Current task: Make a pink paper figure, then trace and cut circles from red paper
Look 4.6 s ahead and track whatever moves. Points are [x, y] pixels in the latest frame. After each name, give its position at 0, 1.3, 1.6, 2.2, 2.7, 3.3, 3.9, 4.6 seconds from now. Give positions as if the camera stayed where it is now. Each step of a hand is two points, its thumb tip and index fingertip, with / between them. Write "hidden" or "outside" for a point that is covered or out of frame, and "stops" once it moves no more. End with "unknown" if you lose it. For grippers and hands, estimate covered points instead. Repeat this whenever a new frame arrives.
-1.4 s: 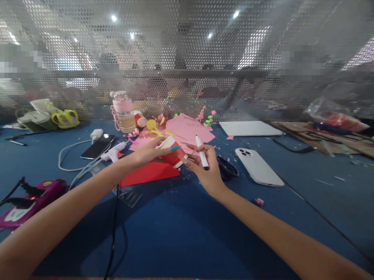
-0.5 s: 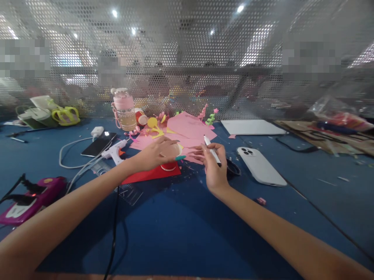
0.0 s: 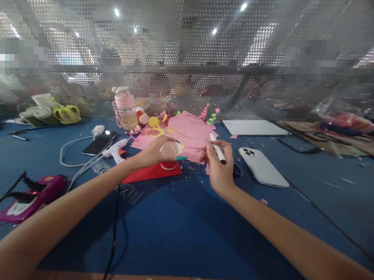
white marker with black end: [218, 149] [188, 176] [184, 177] [179, 177] [184, 176] [190, 168] [190, 163] [191, 160]
right hand: [208, 145]/[213, 146] [181, 176]/[175, 177] [178, 178]/[169, 177] [171, 177]/[169, 178] [172, 175]/[175, 180] [179, 170]/[184, 176] [182, 165]/[186, 167] [183, 161]/[188, 163]

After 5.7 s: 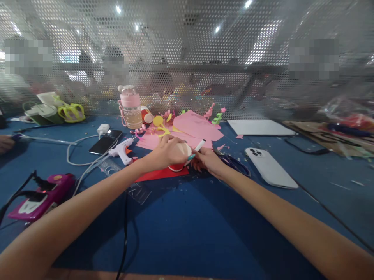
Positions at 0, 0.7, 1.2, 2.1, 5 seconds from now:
white marker with black end: [196, 150] [195, 143] [189, 139] [178, 136] hidden
right hand: [186, 149]/[191, 156] [183, 145]/[190, 149] [179, 145]/[184, 147] [175, 143]/[175, 145] unknown

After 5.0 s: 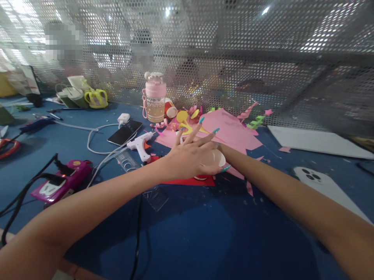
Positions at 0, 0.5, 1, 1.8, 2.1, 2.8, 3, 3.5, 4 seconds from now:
white marker with black end: hidden hidden hidden [171, 198] [171, 179] [169, 177] [171, 178] [187, 193] [223, 200]
left hand: [223, 172]/[219, 149] [224, 171]/[218, 149] [216, 169]/[219, 149] [205, 160]/[212, 158] [209, 164]/[215, 154] [215, 166]/[215, 154] [212, 165]/[215, 153] [203, 161]/[214, 156] [203, 161]/[212, 156]

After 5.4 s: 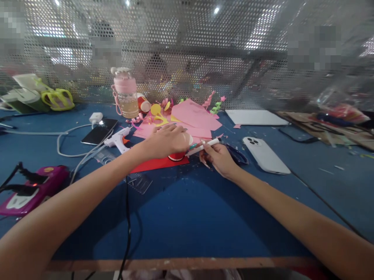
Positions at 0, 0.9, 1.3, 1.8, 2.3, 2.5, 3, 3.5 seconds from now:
white marker with black end: [204, 147] [204, 147] [199, 152] [200, 153] [201, 157] [200, 161] [194, 168] [189, 174]
right hand: [202, 143]/[201, 152] [203, 144]/[200, 152] [199, 151]/[194, 155] [198, 151]/[193, 156] [196, 158]/[191, 161] [193, 162]/[186, 163] [188, 168]/[181, 167] [186, 175]/[176, 172]

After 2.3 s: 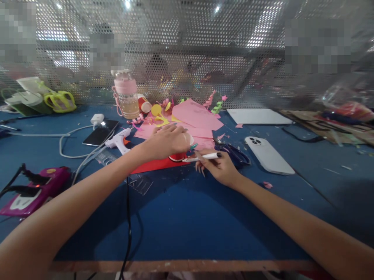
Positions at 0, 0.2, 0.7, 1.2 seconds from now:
white marker with black end: [202, 158] [201, 161] [194, 169] [190, 175]
right hand: [197, 159]/[191, 162] [194, 162]/[187, 164] [189, 169]/[182, 167] [187, 175]/[177, 172]

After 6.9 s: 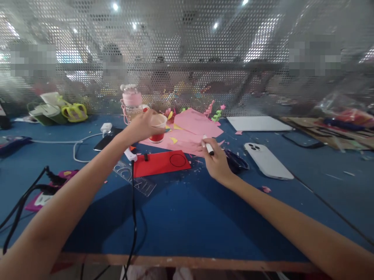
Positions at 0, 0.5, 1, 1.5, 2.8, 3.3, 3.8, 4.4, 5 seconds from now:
red and white paper cup: [158, 128] [161, 146] [162, 147] [169, 151] [168, 155] stops
white marker with black end: [209, 147] [203, 148] [199, 150] [207, 148] [212, 151] [207, 159] [187, 174] [177, 182] [176, 179]
left hand: [166, 131]/[159, 116] [169, 153]/[166, 133] [167, 155]/[170, 134] [165, 163]/[179, 143] [181, 153]/[177, 145] unknown

